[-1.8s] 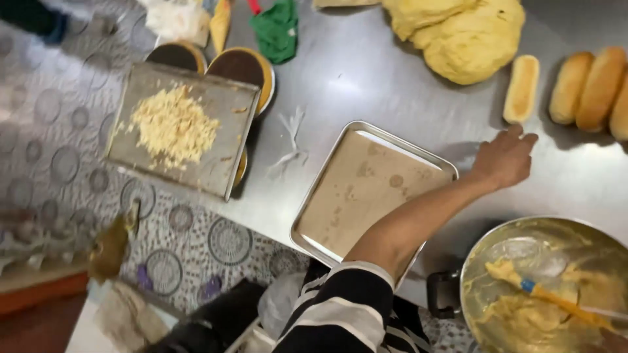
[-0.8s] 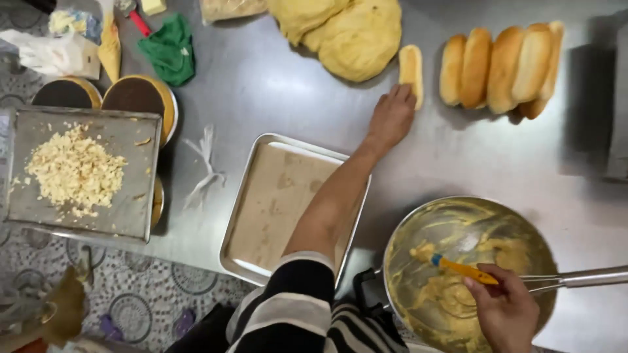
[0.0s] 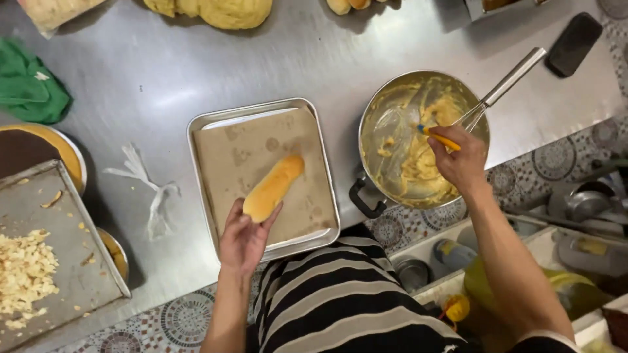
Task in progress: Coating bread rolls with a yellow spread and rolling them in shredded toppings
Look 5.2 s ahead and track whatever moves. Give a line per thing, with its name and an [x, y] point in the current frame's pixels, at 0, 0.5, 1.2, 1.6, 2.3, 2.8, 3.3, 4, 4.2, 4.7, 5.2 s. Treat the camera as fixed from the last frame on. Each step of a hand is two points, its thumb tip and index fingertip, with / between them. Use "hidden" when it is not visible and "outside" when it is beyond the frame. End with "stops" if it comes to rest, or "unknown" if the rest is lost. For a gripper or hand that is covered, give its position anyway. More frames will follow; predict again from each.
oblong golden bread roll: [274, 187] [357, 188] [365, 174] [368, 176] [369, 178] [373, 178] [373, 177] [373, 179] [385, 178] [420, 159] [428, 163]
orange and blue pastry brush: [438, 138] [437, 157] [478, 182] [459, 189] [478, 173] [478, 173] [471, 183] [454, 175] [493, 169] [512, 206] [500, 193]
steel balloon whisk: [487, 103] [487, 103] [487, 103] [487, 103] [505, 97] [478, 83] [477, 96] stops
left hand: [247, 216]/[246, 208] [326, 220]/[323, 211] [338, 205]/[338, 195] [341, 207]/[341, 200] [344, 207]/[341, 200] [347, 207]/[344, 197] [343, 204]/[343, 197] [346, 206]/[344, 202] [358, 201]/[354, 196] [397, 183]/[389, 179] [403, 185]/[394, 180]
right hand: [427, 140]/[426, 134] [425, 156]/[423, 152] [456, 185]/[456, 182] [445, 192]/[444, 189] [518, 65]/[527, 61] [514, 60]/[512, 60] [467, 182]/[481, 168] [442, 176]/[443, 177] [495, 159]/[492, 165] [490, 201]/[490, 199] [481, 184]/[479, 185]

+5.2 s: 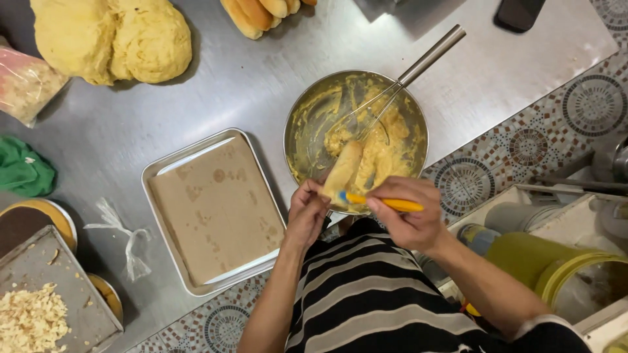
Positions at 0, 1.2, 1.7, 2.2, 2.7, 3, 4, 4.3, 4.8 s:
oblong golden bread roll: [342, 171] [340, 176] [333, 172] [330, 202] [315, 214] [258, 253] [58, 306] [41, 303] [41, 304]
orange and blue pastry brush: [377, 202] [391, 203] [355, 254] [441, 149] [412, 160] [367, 179] stops
left hand: [327, 197]/[321, 191] [318, 204]/[318, 194] [317, 206]/[315, 199] [303, 237]/[298, 224] [273, 245]/[277, 229] [195, 282]/[200, 263] outside/[2, 348] outside outside
right hand: [374, 190]/[373, 192] [397, 204]/[396, 208] [364, 253]/[366, 253] [449, 136]/[445, 144] [413, 172]/[420, 152] [277, 240]/[272, 234] [18, 317]/[26, 314] [20, 301]/[14, 300] [28, 293]/[30, 288]

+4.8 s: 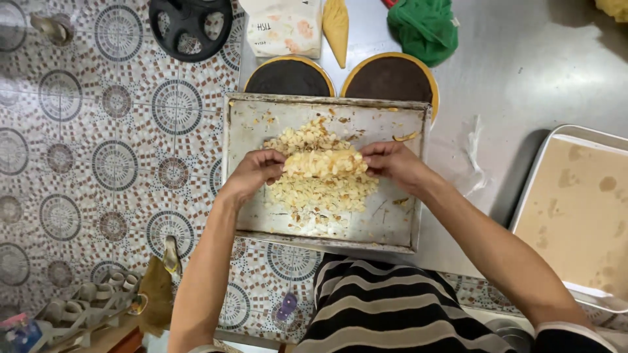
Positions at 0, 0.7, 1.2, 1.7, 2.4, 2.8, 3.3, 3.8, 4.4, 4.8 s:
oblong golden bread roll: [324, 164] [307, 122] [308, 134] [389, 154] [579, 154] [584, 146] [595, 147] stops
left hand: [285, 169]/[287, 163] [275, 126]/[278, 127] [277, 136]/[279, 139] [334, 158]/[337, 150] [520, 144]/[523, 137] [519, 138]/[517, 132] [606, 177]/[601, 169] outside outside outside
right hand: [364, 158]/[359, 152] [344, 121]/[343, 122] [346, 135]/[341, 134] [435, 162]/[425, 151] [597, 175]/[593, 164] outside outside outside outside outside

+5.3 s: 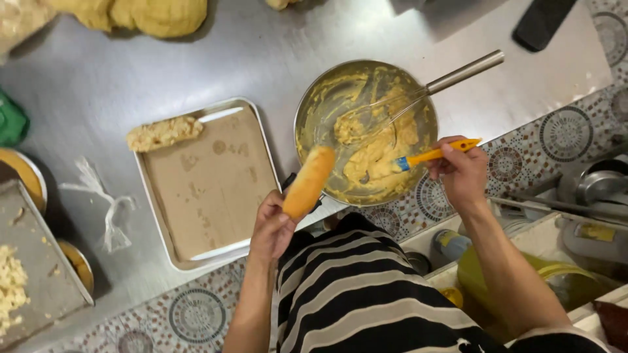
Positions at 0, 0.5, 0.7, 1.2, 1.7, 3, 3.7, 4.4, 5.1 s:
oblong golden bread roll: [308, 183] [358, 174] [347, 186] [309, 173] [356, 153] [354, 168] [357, 164] [309, 189] [21, 313]
orange and blue pastry brush: [430, 156] [410, 172] [440, 130] [387, 164] [396, 209] [399, 162] [382, 173] [422, 152] [422, 152]
left hand: [287, 214]/[284, 205] [337, 202]/[329, 191] [317, 213]/[313, 200] [285, 203]/[284, 195] [340, 175]/[334, 172] [324, 194]/[318, 190] [323, 189]/[321, 182] [266, 215]/[269, 201] outside
right hand: [440, 147]/[434, 148] [425, 175]/[419, 174] [443, 125]/[440, 125] [387, 160]/[386, 161] [398, 208]/[399, 204] [434, 142]/[426, 141] [420, 160]/[414, 154] [440, 172]/[463, 155] [78, 268]/[73, 260]

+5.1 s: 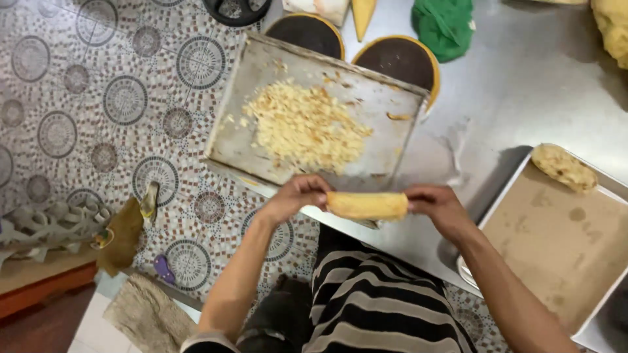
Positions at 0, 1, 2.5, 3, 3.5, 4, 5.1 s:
oblong golden bread roll: [367, 205] [298, 93] [528, 189] [560, 193] stops
left hand: [329, 195]/[333, 189] [269, 93]/[271, 93] [492, 172]/[495, 166] [542, 192]/[541, 189] outside outside outside
right hand: [409, 204]/[407, 194] [330, 102]/[328, 101] [552, 221]/[555, 206] outside outside outside outside

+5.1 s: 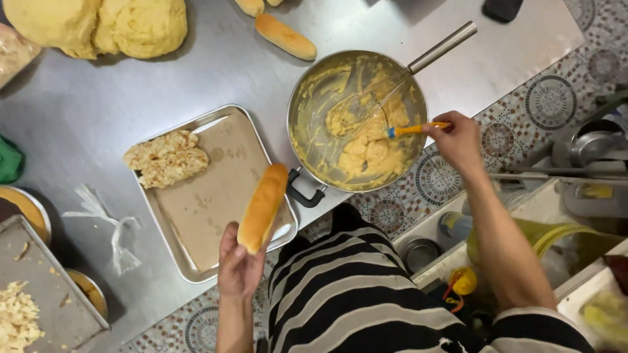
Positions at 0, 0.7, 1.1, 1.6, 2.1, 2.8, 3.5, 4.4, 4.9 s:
oblong golden bread roll: [263, 208] [283, 161] [354, 140] [352, 149] [341, 149] [345, 156] [348, 174] [50, 339] outside
orange and blue pastry brush: [413, 129] [408, 138] [404, 168] [392, 146] [389, 177] [398, 167] [404, 114] hidden hidden
left hand: [244, 245]/[242, 235] [282, 198]/[276, 198] [352, 170]/[340, 169] [348, 182]/[335, 180] [330, 182]/[326, 181] [327, 188]/[321, 185] [329, 208]/[318, 203] outside outside
right hand: [424, 122]/[439, 117] [405, 133]/[406, 135] [410, 154]/[410, 155] [388, 130]/[391, 136] [394, 160]/[393, 167] [404, 165]/[404, 163] [408, 111]/[404, 115] [91, 295]/[87, 289] outside

